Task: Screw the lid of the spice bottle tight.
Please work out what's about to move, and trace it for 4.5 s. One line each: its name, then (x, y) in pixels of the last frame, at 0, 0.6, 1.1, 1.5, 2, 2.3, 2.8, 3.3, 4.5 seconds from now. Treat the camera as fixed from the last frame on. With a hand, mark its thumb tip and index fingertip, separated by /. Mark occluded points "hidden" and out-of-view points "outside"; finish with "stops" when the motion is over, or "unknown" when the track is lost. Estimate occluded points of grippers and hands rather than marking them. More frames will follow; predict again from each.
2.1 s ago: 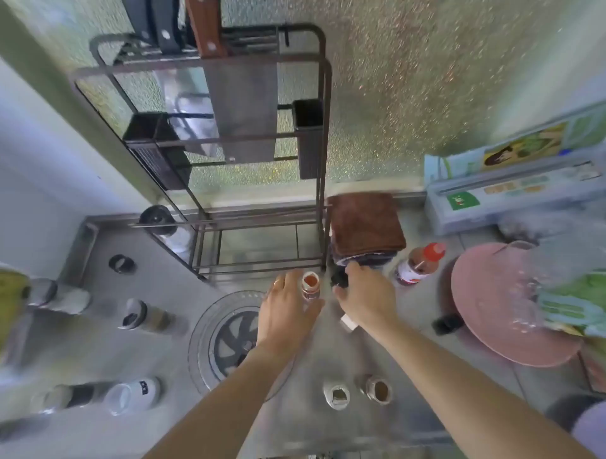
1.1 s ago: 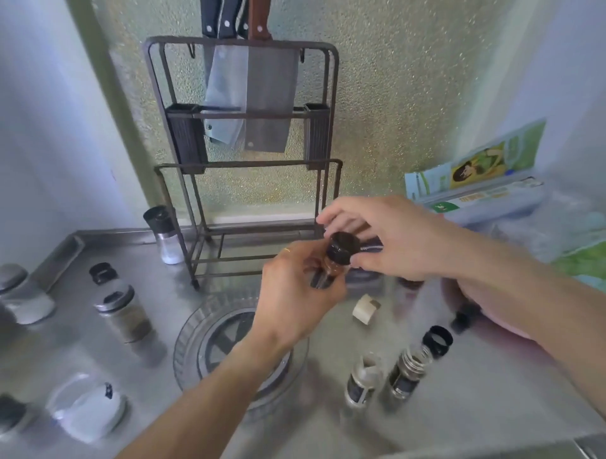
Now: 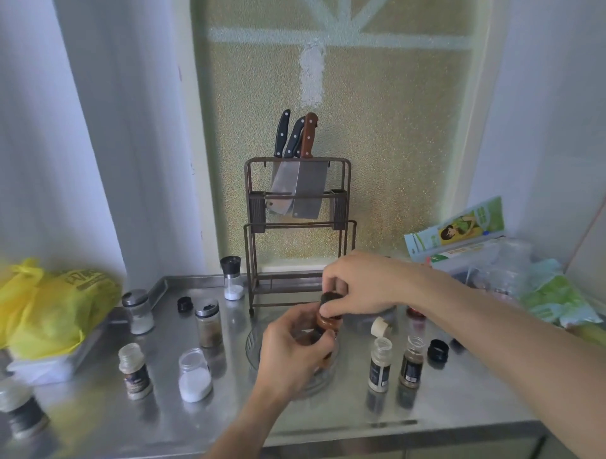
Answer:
orange spice bottle: (328, 325) (318, 330) (316, 329) (324, 328) (347, 312) (356, 342) (354, 337) stops
black bottle lid: (330, 302) (323, 310) (319, 309) (330, 311) (351, 288) (357, 316) stops
black-labelled bottle of white spice: (380, 366) (380, 366) (380, 366) (380, 366) (380, 366) (380, 366) (380, 366) (380, 366) (353, 366)
black bottle lid: (437, 352) (437, 352) (437, 352) (437, 352) (437, 352) (437, 352) (437, 352) (436, 351) (365, 341)
left hand: (328, 335)/(331, 313) (321, 341)/(322, 317) (319, 337)/(318, 314) (328, 339)/(325, 315) (355, 310)/(342, 293) (363, 336)/(353, 314) (351, 326)/(344, 306) (395, 375)/(368, 339) (366, 375)/(358, 350)
right hand: (323, 315)/(323, 297) (316, 315)/(320, 302) (312, 316)/(309, 290) (322, 317)/(312, 290) (347, 298)/(338, 281) (360, 324)/(356, 307) (399, 303)/(390, 285) (446, 354)/(422, 331) (376, 351)/(352, 330)

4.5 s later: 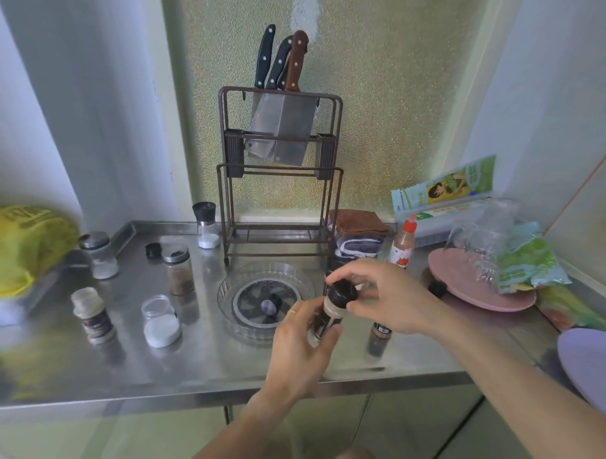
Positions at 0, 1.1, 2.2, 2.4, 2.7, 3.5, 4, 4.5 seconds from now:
black-labelled bottle of white spice: (328, 317) (327, 329) (330, 326) (329, 325) (328, 327) (339, 332) stops
black bottle lid: (342, 292) (345, 306) stops
left hand: (339, 326)/(334, 302) (330, 334)/(337, 309) (332, 328)/(340, 307) (330, 329)/(339, 307) (330, 330)/(337, 308) (345, 332)/(334, 312) (347, 343)/(336, 316) (408, 330)/(375, 293)
right hand: (352, 303)/(329, 281) (342, 321)/(332, 301) (337, 315)/(342, 303) (345, 319)/(339, 299) (337, 311)/(347, 301) (339, 322)/(325, 293) (405, 313)/(390, 288) (440, 307)/(438, 286)

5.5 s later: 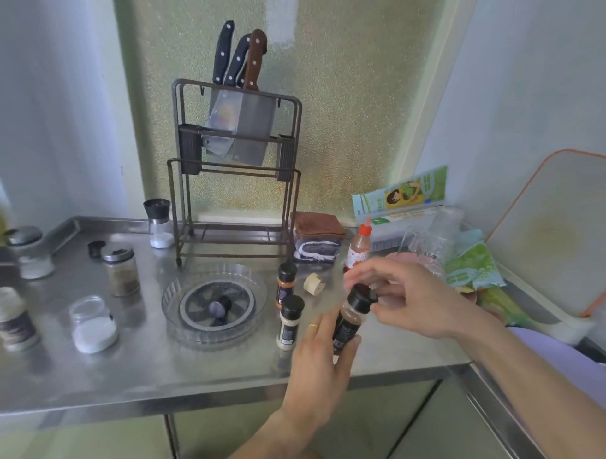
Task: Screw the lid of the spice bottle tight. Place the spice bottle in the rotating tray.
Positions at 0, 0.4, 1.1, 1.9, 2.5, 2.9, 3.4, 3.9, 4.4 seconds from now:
orange spice bottle: (285, 292) (285, 292) (285, 292) (285, 292) (285, 292) (285, 292) (285, 292) (285, 292) (283, 305)
black bottle lid: (287, 271) (287, 271) (287, 271) (287, 271) (287, 271) (287, 271) (287, 271) (287, 271) (270, 288)
black-labelled bottle of brown spice: (347, 327) (322, 322) (318, 321) (316, 325) (339, 329) (344, 324) (342, 330) stops
black bottle lid: (361, 297) (333, 293) (326, 293) (325, 299) (342, 299) (345, 300) (328, 295) stops
left hand: (359, 336)/(354, 312) (328, 334)/(326, 304) (321, 331)/(319, 296) (320, 335)/(316, 302) (351, 337)/(336, 317) (338, 351)/(336, 319) (201, 300)/(197, 286) (119, 319)/(92, 284) (120, 324)/(96, 290)
right hand: (377, 306)/(348, 281) (332, 307)/(317, 272) (312, 298)/(313, 272) (319, 316)/(308, 285) (326, 333)/(333, 297) (333, 326)/(341, 306) (288, 291)/(306, 262) (306, 262)/(295, 249) (269, 299)/(275, 280)

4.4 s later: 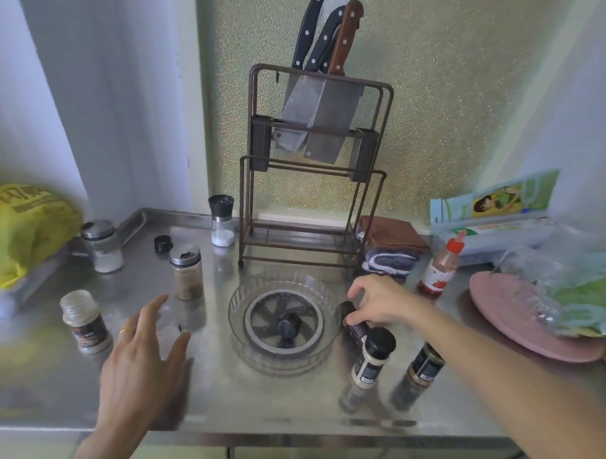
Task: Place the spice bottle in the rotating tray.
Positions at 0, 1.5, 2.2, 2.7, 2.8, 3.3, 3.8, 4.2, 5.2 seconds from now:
orange spice bottle: (358, 330) (345, 316) stops
black bottle lid: (347, 311) (360, 284) stops
clear glass jar of salt: (169, 331) (222, 303) (190, 338) (169, 348) (167, 349) (162, 353) (162, 353) (163, 348) (174, 355)
cream jar lid: hidden (394, 251) (204, 305) (184, 314) (181, 314) (176, 317) (178, 318) (170, 312) (177, 321)
left hand: (191, 339)/(168, 300) (251, 316)/(209, 286) (212, 355)/(189, 309) (191, 363)/(172, 317) (188, 362)/(170, 318) (185, 365)/(166, 319) (188, 366)/(169, 320) (194, 353)/(165, 324) (90, 332)/(56, 322)
right hand: (345, 323)/(349, 299) (382, 269)/(392, 239) (214, 319)/(181, 290) (155, 326)/(204, 301) (160, 344)/(173, 290) (152, 343)/(180, 303) (155, 338)/(184, 303) (149, 324)/(174, 314) (290, 333)/(275, 303)

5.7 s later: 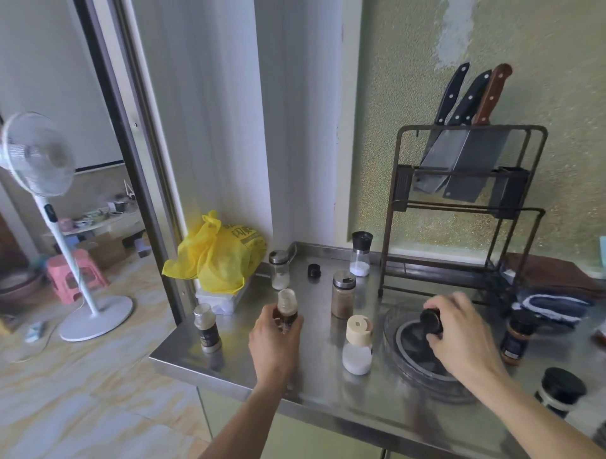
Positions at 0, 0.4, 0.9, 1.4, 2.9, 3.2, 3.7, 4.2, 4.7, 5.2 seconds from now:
spice bottle with red-brown label: (287, 310) (343, 286) (435, 340) (483, 388) (391, 387) (321, 344) (303, 327) stops
black bottle lid: (432, 321) (377, 257) (465, 310) (519, 367) (415, 363) (333, 318) (305, 308) stops
black-labelled bottle of beige spice: (207, 328) (207, 328) (207, 328) (207, 328) (207, 328) (207, 328) (207, 328) (207, 328) (267, 276) (278, 286)
left hand: (299, 317)/(285, 313) (360, 297)/(343, 283) (458, 349)/(440, 322) (514, 400)/(490, 369) (416, 397)/(401, 372) (341, 350)/(326, 339) (313, 330)/(302, 326) (225, 323)/(184, 304) (275, 281)/(264, 269) (285, 290)/(276, 276)
right hand: (426, 338)/(427, 309) (372, 267)/(373, 244) (465, 327)/(448, 293) (509, 387)/(492, 343) (405, 380)/(397, 346) (323, 331)/(323, 301) (352, 310)/(343, 292) (323, 284)/(323, 265) (313, 261)/(310, 248) (316, 276)/(310, 271)

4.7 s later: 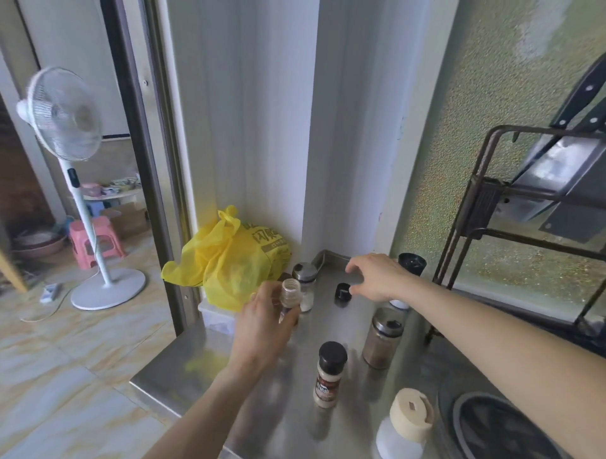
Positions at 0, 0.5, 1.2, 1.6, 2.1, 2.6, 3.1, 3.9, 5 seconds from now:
black-labelled bottle of beige spice: (289, 299) (300, 311) (458, 297) outside outside outside outside outside outside
black bottle lid: (343, 292) (339, 292) (493, 261) outside outside outside outside outside outside
left hand: (300, 310)/(287, 292) (309, 320)/(300, 301) (484, 331)/(469, 292) outside outside outside outside outside outside
right hand: (350, 288)/(347, 268) (346, 299)/(339, 292) (493, 285)/(495, 246) outside outside outside outside outside outside

